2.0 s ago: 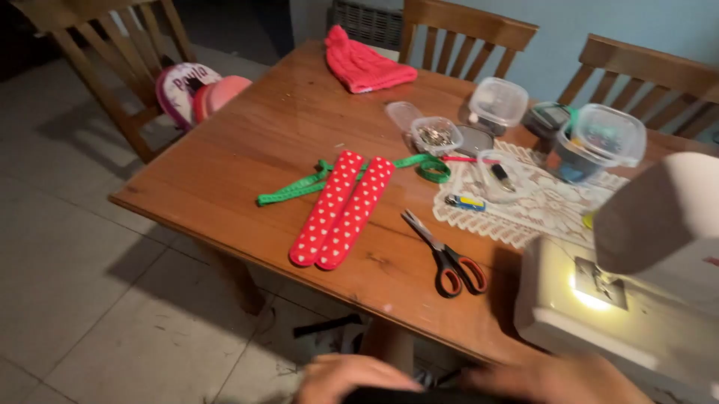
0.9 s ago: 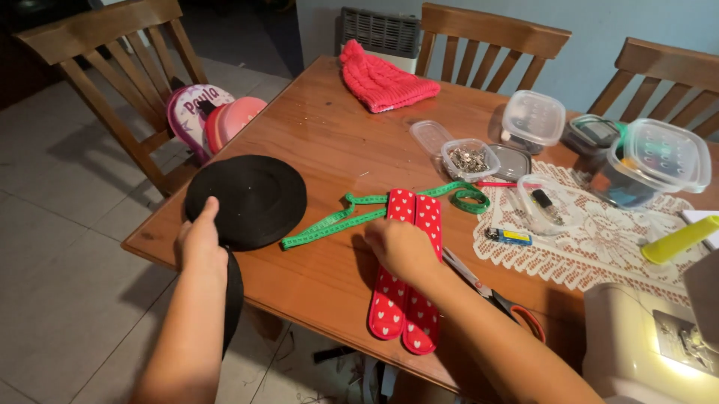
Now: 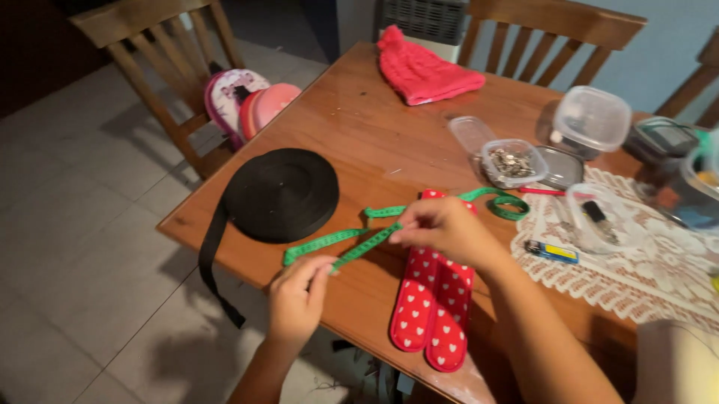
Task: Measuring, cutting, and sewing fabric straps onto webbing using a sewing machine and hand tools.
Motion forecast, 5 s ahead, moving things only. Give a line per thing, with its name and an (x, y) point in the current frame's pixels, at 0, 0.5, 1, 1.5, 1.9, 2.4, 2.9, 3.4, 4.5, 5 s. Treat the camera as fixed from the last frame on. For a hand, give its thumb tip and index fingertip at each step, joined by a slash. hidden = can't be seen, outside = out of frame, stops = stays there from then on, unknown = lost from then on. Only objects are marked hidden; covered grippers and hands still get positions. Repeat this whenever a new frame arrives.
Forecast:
green measuring tape: (368, 230) (362, 248) (393, 248) (398, 257) (412, 271) (408, 278) (397, 288) (401, 284) (438, 294) (441, 290)
left hand: (323, 265)/(334, 260) (192, 229)/(190, 238) (365, 276)/(368, 259) (317, 258)/(309, 241) (407, 363)/(380, 305) outside (440, 388)/(445, 363) (442, 384)/(457, 368) (530, 365)/(512, 399) (533, 372)/(533, 399)
right hand: (393, 240)/(403, 238) (401, 278)/(395, 256) (358, 371)/(354, 369) outside outside outside (488, 395)/(477, 389) (486, 399)/(490, 390) outside/(564, 392) (539, 359)/(560, 307)

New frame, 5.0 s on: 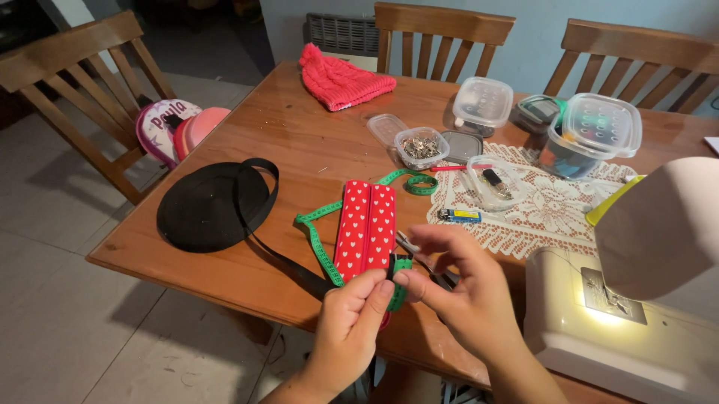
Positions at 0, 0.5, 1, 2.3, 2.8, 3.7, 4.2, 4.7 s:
green measuring tape: (315, 237) (315, 240) (316, 237) (328, 221) stops
black and red scissors: (421, 258) (421, 258) (421, 258) (421, 258) (421, 258) (415, 334) (402, 365) (399, 355)
left hand: (389, 283)/(398, 307) (384, 283)/(399, 298) (374, 287)/(375, 294) (315, 285)/(314, 274) (355, 323)/(361, 341) (324, 290)/(345, 313) (322, 296)/(335, 316) (353, 322)/(361, 344)
right hand: (401, 277)/(412, 234) (415, 231)/(417, 224) (417, 222)/(419, 215) (329, 283)/(317, 264) (361, 318)/(345, 312) (440, 381)/(442, 378) (422, 399)/(439, 403) (405, 389)/(410, 380)

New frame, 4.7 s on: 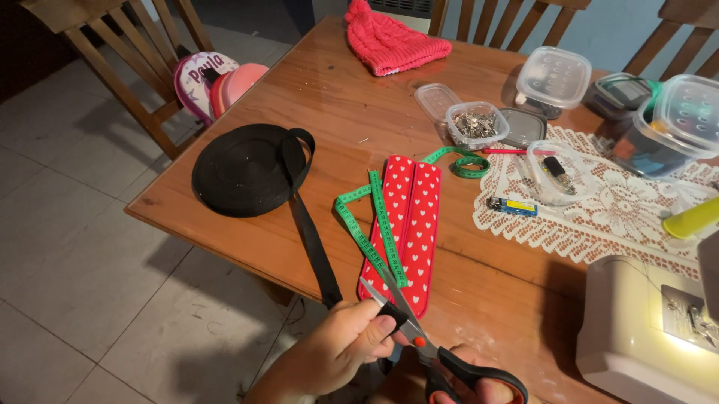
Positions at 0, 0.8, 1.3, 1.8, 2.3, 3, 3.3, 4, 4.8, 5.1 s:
black and red scissors: (431, 353) (458, 267) (464, 263) (464, 263) (464, 263) (482, 263) (408, 384) (342, 393) (297, 332) (323, 213)
short black webbing pieces: hidden (361, 293) (379, 356) outside outside hidden hidden hidden (275, 389) (294, 364)
left hand: (390, 318)/(395, 339) (361, 300)/(375, 320) (383, 346)/(395, 342) (314, 400)/(359, 403) (338, 397)/(360, 399) (323, 382)/(338, 387) (306, 391)/(326, 398) (288, 389)/(312, 395) (276, 373)/(292, 380) (285, 339)/(313, 332)
right hand: (434, 389)/(440, 380) (463, 311)/(485, 281) (398, 368)/(400, 313) outside outside (502, 289)/(518, 286) outside outside (299, 383)/(329, 357) (342, 234)/(359, 218)

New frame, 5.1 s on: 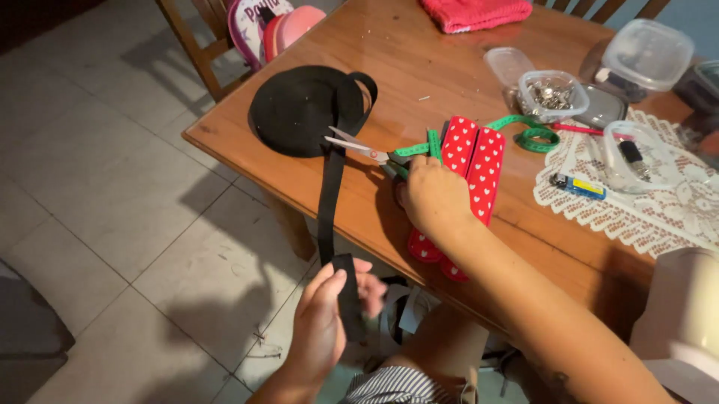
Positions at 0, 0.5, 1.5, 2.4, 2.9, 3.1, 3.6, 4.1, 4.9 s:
blue and yellow lighter: (579, 186) (579, 186) (579, 186) (579, 186) (579, 186) (579, 186) (579, 186) (579, 186) (548, 205)
short black webbing pieces: (348, 296) (386, 248) (449, 298) (452, 310) (428, 305) (439, 305) (453, 297) (433, 283) (436, 307)
left hand: (343, 271)/(368, 271) (373, 247)/(393, 214) (431, 299)/(439, 295) (434, 311)/(441, 311) (440, 316)/(434, 299) (439, 301)/(437, 304) (437, 295)/(421, 300) (427, 285)/(418, 284) (435, 302)/(446, 275)
right hand: (400, 185)/(419, 172) (406, 261)/(405, 251) (462, 307)/(458, 307) (455, 319)/(461, 312) (460, 315)/(450, 292) (458, 326)/(452, 296) (470, 311)/(484, 318) (471, 277)/(473, 252) (542, 211)/(543, 215)

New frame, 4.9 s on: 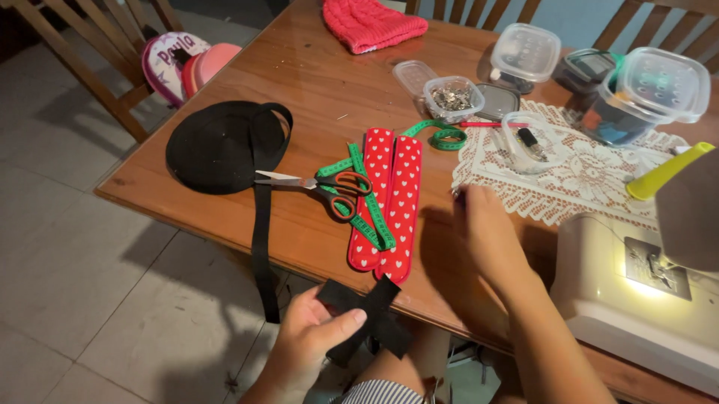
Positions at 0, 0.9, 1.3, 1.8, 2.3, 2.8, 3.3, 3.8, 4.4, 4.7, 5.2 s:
blue and yellow lighter: (461, 199) (455, 331) (455, 329) (457, 334) (461, 341) (454, 341) (448, 347) (444, 352) (423, 347) (425, 342) (415, 340)
short black webbing pieces: (366, 318) (412, 363) (412, 364) (407, 360) (393, 328) (388, 322) (387, 320) (386, 316) (394, 275) (408, 279) (410, 281)
left hand: (363, 313)/(373, 284) (406, 363)/(384, 359) (406, 363)/(388, 360) (405, 359)/(386, 354) (384, 331)/(372, 327) (380, 323)/(364, 327) (379, 320)/(361, 325) (381, 316)/(374, 312) (387, 277)/(394, 253) (401, 281)/(407, 271) (404, 284)/(405, 287)
right hand: (457, 205)/(460, 208) (453, 306)/(442, 343) (452, 307)/(439, 342) (455, 313)/(441, 338) (454, 317)/(441, 345) (449, 321)/(436, 353) (448, 327)/(424, 347) (446, 330)/(425, 329) (420, 338)/(422, 362) (427, 321)/(417, 357) (416, 337)/(411, 359)

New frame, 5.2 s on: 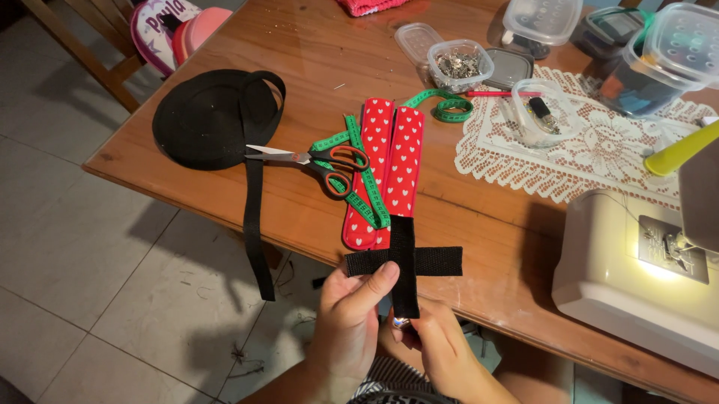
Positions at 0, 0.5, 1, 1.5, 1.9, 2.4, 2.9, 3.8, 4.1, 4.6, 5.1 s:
blue and yellow lighter: (404, 325) (413, 325) (455, 315) (476, 303) (479, 304) (454, 322) (442, 319) (448, 317) (452, 317) (462, 268) (387, 136)
short black webbing pieces: (402, 263) (395, 259) (405, 267) (447, 371) (436, 355) (444, 382) (443, 381) (434, 373) (431, 371) (389, 309) (310, 96)
left hand: (396, 265)/(397, 269) (387, 261)/(396, 250) (397, 269)/(401, 248) (448, 378)/(435, 369) (433, 350)/(418, 349) (437, 384)/(414, 375) (434, 384)/(416, 375) (428, 374)/(413, 368) (424, 370)/(409, 365) (383, 306)/(369, 306) (308, 91)/(299, 91)
right hand: (409, 320)/(403, 342) (417, 299)/(411, 338) (474, 292)/(436, 302) (484, 327)/(448, 327) (442, 329)/(456, 323) (447, 299)/(448, 328) (436, 298)/(441, 331) (444, 297)/(445, 330) (448, 297)/(446, 331) (473, 265)/(447, 266) (389, 143)/(388, 134)

